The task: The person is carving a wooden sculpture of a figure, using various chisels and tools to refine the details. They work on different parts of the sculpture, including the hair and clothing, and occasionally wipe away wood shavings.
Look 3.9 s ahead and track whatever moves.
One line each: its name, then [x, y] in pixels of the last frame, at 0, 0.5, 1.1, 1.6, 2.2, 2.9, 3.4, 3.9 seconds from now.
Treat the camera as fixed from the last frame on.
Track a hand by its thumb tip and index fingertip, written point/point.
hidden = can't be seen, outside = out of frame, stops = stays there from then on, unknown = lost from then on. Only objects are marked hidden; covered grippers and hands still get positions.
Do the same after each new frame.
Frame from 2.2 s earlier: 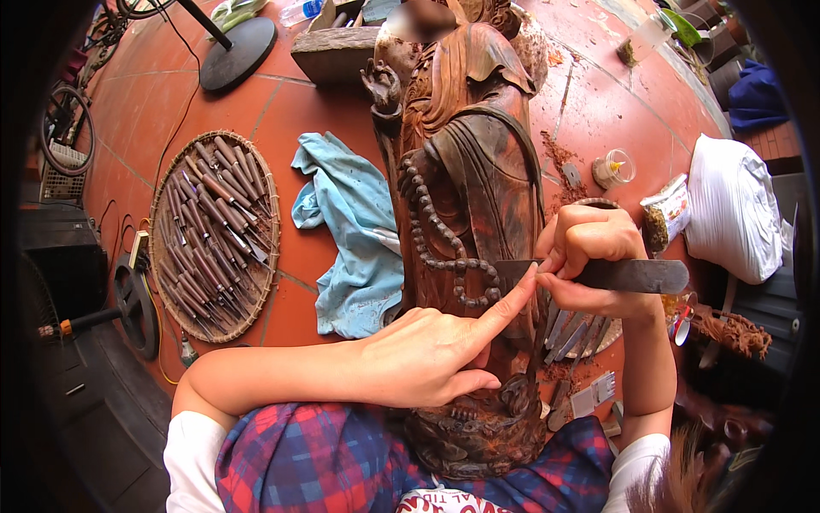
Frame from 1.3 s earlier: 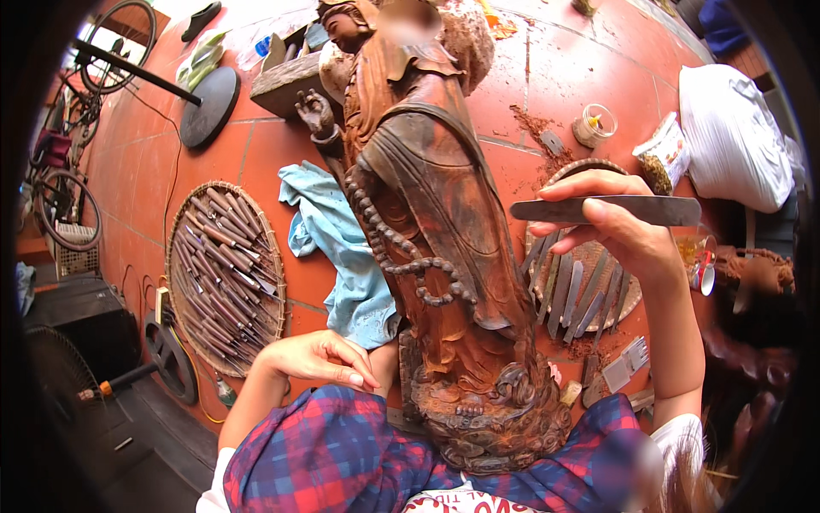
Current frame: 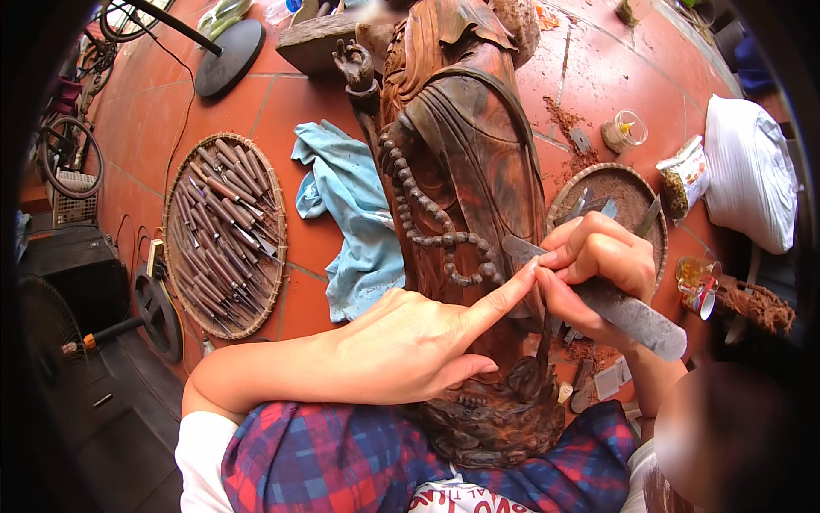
wide flat metal scraper with rounded end: [593, 294] [604, 301] [613, 231] [620, 216] [601, 198] [595, 174] [595, 187] [602, 193]
left hand: [481, 367]/[522, 254] [482, 383]/[532, 284] [566, 410]/[617, 379] [585, 389]/[634, 343] [587, 369]/[639, 321] [585, 354]/[643, 304] [589, 366]/[655, 313] [580, 356]/[648, 304]
right hand: [539, 270]/[570, 275] [551, 280]/[577, 273] [543, 248]/[537, 233] [542, 244]/[544, 231] [531, 229]/[534, 222] [528, 220]/[530, 211] [533, 231]/[528, 220] [527, 225]/[528, 216]

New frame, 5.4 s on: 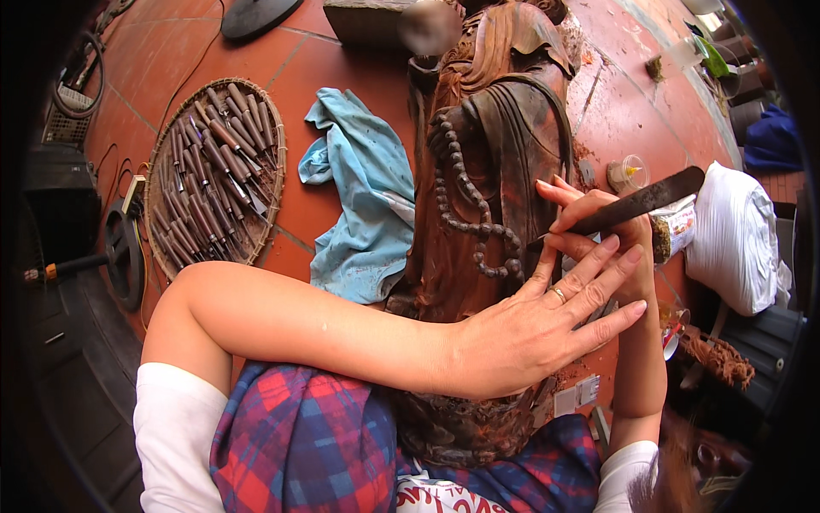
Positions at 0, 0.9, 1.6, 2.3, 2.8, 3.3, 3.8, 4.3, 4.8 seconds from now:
wide flat metal scraper with rounded end: [618, 212] [690, 202] [624, 180] [632, 153] [618, 143] [585, 148] [559, 124] [554, 112] [544, 125]
left hand: [563, 356]/[642, 316] [588, 232]/[569, 197] [545, 231]/[555, 188] [553, 206]/[565, 147] [549, 190]/[567, 137] [533, 213]/[538, 148] [531, 226]/[528, 190] [515, 200]/[519, 163] [507, 198]/[515, 176]
right hand: [550, 239]/[556, 231] [701, 196]/[648, 199] [679, 155]/[607, 172] [679, 113]/[607, 137] [669, 101]/[599, 139] [633, 99]/[583, 151] [594, 92]/[559, 107] [597, 70]/[554, 86] [590, 76]/[552, 100]

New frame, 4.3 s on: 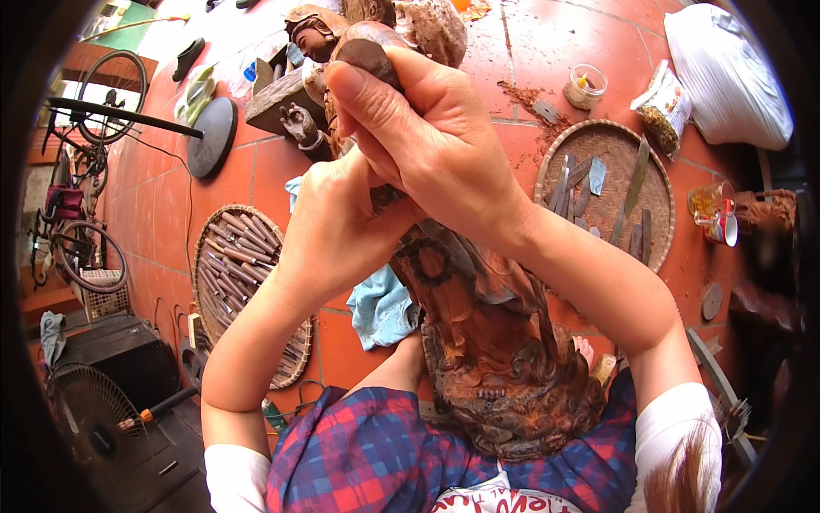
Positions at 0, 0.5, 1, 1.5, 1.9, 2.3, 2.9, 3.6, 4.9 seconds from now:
wide flat metal scraper with rounded end: [375, 126] [375, 143] [392, 129] [385, 167] [410, 113] [373, 162] [379, 144] [380, 129] [490, 73]
left hand: [424, 207]/[405, 175] [416, 209]/[409, 187] [440, 201]/[423, 191] [284, 101]/[379, 156] [437, 192]/[428, 189] [458, 202]/[433, 180] [456, 204]/[439, 185] [450, 194]/[430, 170] [416, 186]/[395, 111]
right hand: [334, 86]/[331, 123] [333, 96]/[336, 135] outside/[370, 136] [389, 90]/[386, 76] [384, 63]/[382, 147] [328, 121]/[372, 181] [341, 78]/[387, 166] [351, 59]/[373, 140] outside/[487, 66]

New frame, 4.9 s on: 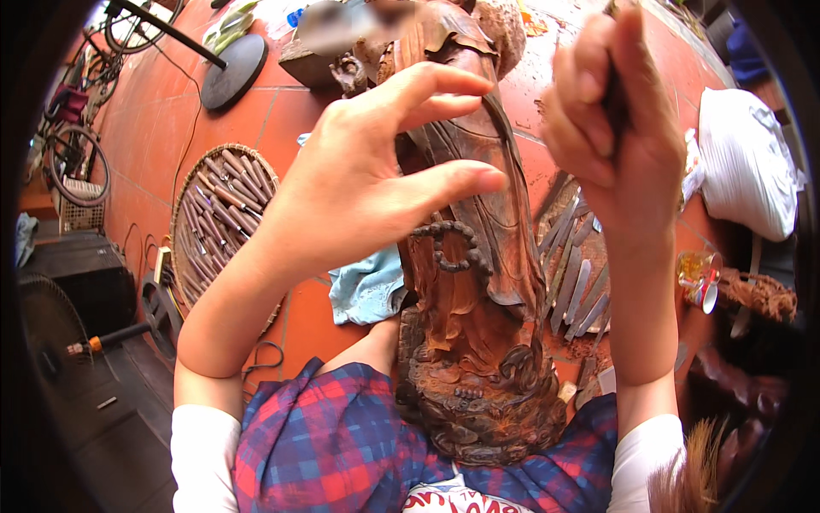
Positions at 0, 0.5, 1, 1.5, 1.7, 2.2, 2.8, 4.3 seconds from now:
wide flat metal scraper with rounded end: [615, 96] [629, 241] [652, 328] [636, 294] [636, 294] hidden hidden hidden
left hand: [475, 168]/[474, 91] [331, 270]/[330, 265] [355, 317]/[350, 306] [373, 309]/[361, 292] [372, 302]/[359, 291] [420, 311]/[399, 306] [412, 316]/[398, 309] [332, 243]/[335, 232]
right hand: [647, 26]/[599, 87] [635, 193]/[625, 232] [657, 297]/[647, 300] [651, 284]/[657, 277] [634, 286]/[638, 271] [597, 421]/[597, 371] outside/[551, 480] [589, 394]/[592, 367]

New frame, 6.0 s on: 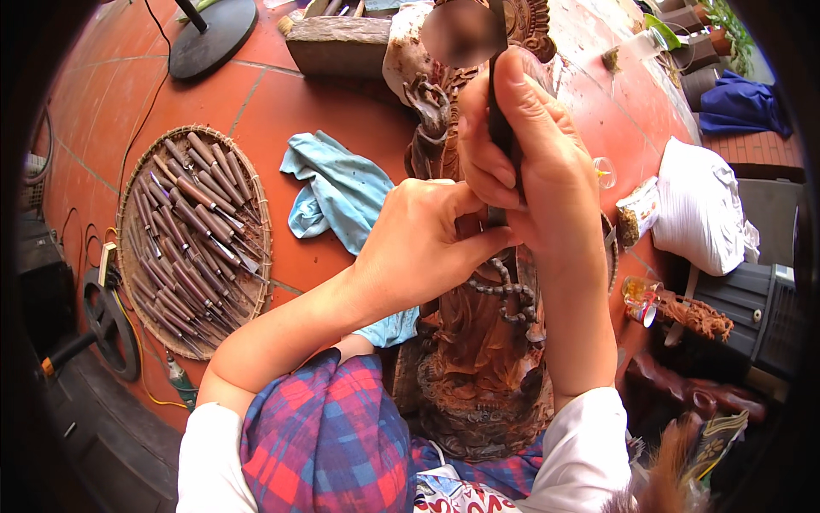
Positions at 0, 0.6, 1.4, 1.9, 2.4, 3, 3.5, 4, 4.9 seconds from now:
narrow flat metal scraper blade: [497, 109] [488, 161] [496, 146] [521, 128] [557, 176] [573, 173] [584, 138] [544, 141] [521, 138]
left hand: [505, 241]/[497, 221] [505, 253]/[496, 212] [501, 236]/[488, 170] [510, 227]/[486, 177] [527, 242]/[521, 176] [531, 243]/[510, 179] [521, 229]/[502, 162] [513, 236]/[493, 177] [503, 238]/[491, 179]
right hand: [515, 49]/[468, 126] [501, 119]/[466, 188] [520, 68]/[473, 137] [540, 83]/[514, 148] [583, 108]/[543, 176] [594, 104]/[559, 169] [616, 95]/[575, 151] [561, 93]/[538, 161] [535, 96]/[508, 169]

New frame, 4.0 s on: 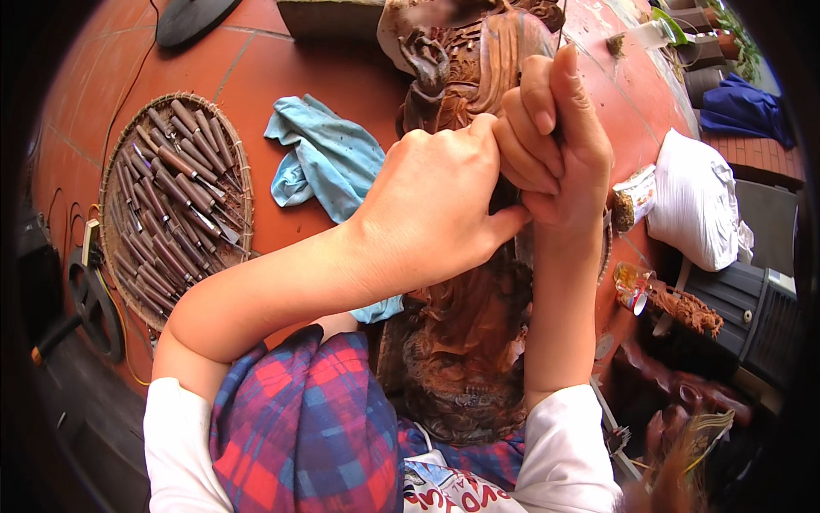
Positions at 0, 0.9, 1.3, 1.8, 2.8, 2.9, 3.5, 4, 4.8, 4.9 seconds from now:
narrow flat metal scraper blade: [553, 103] [529, 96] [463, 127] [362, 185] [345, 125] [350, 139] [367, 106] [416, 95] [414, 124] [392, 110]
left hand: [512, 206]/[493, 140] [502, 208]/[491, 142] [478, 208]/[474, 163] [462, 246]/[485, 157] [456, 238]/[466, 148] [455, 239]/[466, 149] [460, 231]/[472, 134] [472, 210]/[479, 125] [463, 223]/[488, 143] [451, 232]/[474, 157]
right hand: [577, 51]/[548, 120] [550, 46]/[515, 125] [512, 28]/[459, 98] [256, 175]/[334, 187] [329, 118]/[374, 146] [340, 125]/[385, 156] [372, 98]/[401, 133] [408, 73]/[421, 117] [380, 90]/[405, 131] [373, 87]/[399, 122]

